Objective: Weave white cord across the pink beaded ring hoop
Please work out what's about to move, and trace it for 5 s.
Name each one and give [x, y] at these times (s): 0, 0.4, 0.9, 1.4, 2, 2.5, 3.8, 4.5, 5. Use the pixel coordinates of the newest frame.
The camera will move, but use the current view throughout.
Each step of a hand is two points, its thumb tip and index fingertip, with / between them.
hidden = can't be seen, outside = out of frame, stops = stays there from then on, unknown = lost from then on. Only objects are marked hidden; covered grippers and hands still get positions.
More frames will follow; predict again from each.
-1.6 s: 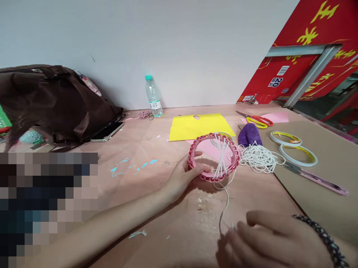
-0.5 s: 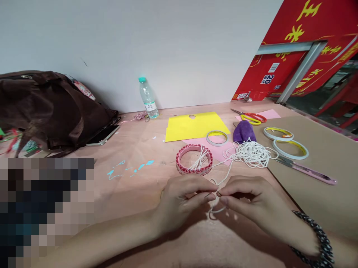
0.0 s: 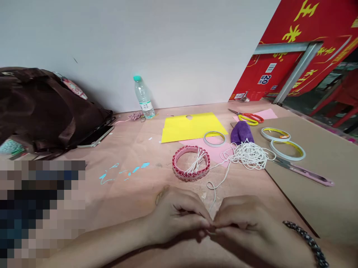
pink beaded ring hoop: [191, 162] [191, 162] [186, 151] [191, 157] [200, 170] [202, 172] [208, 180] [212, 172] [214, 172]
white cord: [216, 188] [215, 191] [221, 189] [218, 171] [227, 175] [230, 175] [231, 161] [224, 170] [226, 170]
left hand: [213, 224]/[218, 234] [179, 155]/[180, 151] [174, 151]/[175, 152] [181, 156]/[187, 165] [188, 167]/[183, 152] [189, 167]/[187, 153] [194, 172]/[191, 158] [198, 174]/[197, 164] [203, 178]/[196, 178]
right hand: [216, 230]/[208, 239] [223, 184]/[222, 187] [228, 171]/[228, 173] [219, 220]/[218, 224] [230, 162]/[225, 162] [230, 161]/[227, 161] [234, 172]/[235, 166] [230, 162]/[231, 150] [239, 160]/[230, 156]

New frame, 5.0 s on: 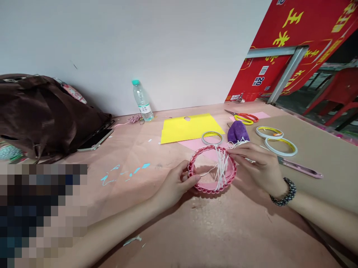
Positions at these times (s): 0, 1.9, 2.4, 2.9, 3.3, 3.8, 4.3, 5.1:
pink beaded ring hoop: [212, 169] [193, 150] [194, 151] [195, 152] [206, 163] [201, 157] [206, 161] [218, 157]
white cord: [223, 167] hidden hidden [216, 192] [226, 192] [220, 195] [218, 199] [219, 186]
left hand: [202, 176]/[195, 175] [182, 153]/[181, 157] [182, 153]/[182, 158] [185, 156]/[182, 158] [196, 177]/[189, 175] [193, 168]/[186, 169] [191, 166]/[192, 158] [216, 158]/[215, 159]

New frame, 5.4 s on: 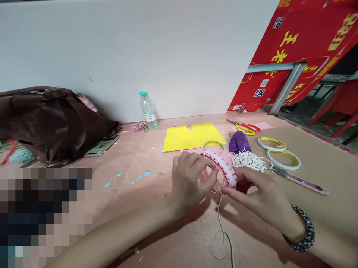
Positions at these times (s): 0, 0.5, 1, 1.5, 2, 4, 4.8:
pink beaded ring hoop: [218, 170] [223, 154] [223, 154] [220, 157] [218, 160] hidden [212, 158]
white cord: [219, 199] [217, 189] [211, 190] [204, 174] [201, 188] [222, 180] [200, 197]
left hand: [214, 170]/[213, 170] [218, 182]/[215, 181] [207, 196]/[210, 199] [205, 173]/[209, 180] [210, 190]/[204, 184] [219, 231]/[208, 229] [200, 183]/[205, 194]
right hand: [224, 187]/[229, 184] [235, 162]/[240, 165] [235, 160]/[240, 162] [233, 164]/[237, 167] [230, 167]/[235, 170] unknown

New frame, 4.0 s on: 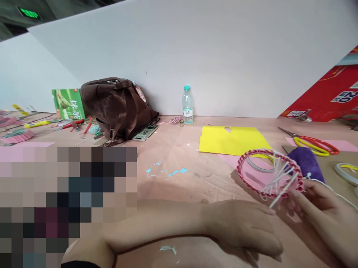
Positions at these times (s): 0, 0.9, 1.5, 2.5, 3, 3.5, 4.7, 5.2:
pink beaded ring hoop: hidden [267, 171] [289, 159] [278, 163] [278, 163] [280, 164] [277, 165] [277, 165]
white cord: [275, 202] [253, 212] [238, 211] [255, 219] [254, 212] [248, 212] outside [250, 216]
left hand: outside/[258, 258] [262, 203]/[261, 216] [267, 197]/[263, 194] [273, 223]/[266, 228] [270, 220]/[269, 223] [270, 230]/[255, 218] [280, 267]/[270, 258] [264, 214]/[264, 218]

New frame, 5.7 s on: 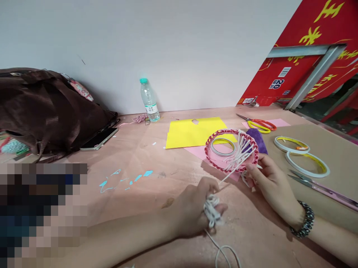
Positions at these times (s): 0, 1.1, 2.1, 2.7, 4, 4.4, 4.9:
white cord: hidden [204, 257] [212, 245] [212, 251] [213, 211] [210, 205] [204, 240]

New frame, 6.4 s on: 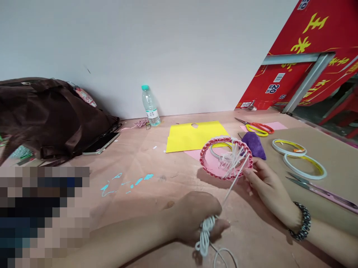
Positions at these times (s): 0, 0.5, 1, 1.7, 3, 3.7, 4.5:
white cord: [205, 234] [208, 266] [208, 241] [208, 227] [213, 205] [213, 255] [209, 210]
left hand: [228, 230]/[218, 222] [237, 261]/[226, 247] [232, 227]/[227, 223] [229, 216]/[223, 215] [222, 206]/[223, 192] [236, 246]/[233, 234] [221, 207]/[221, 198]

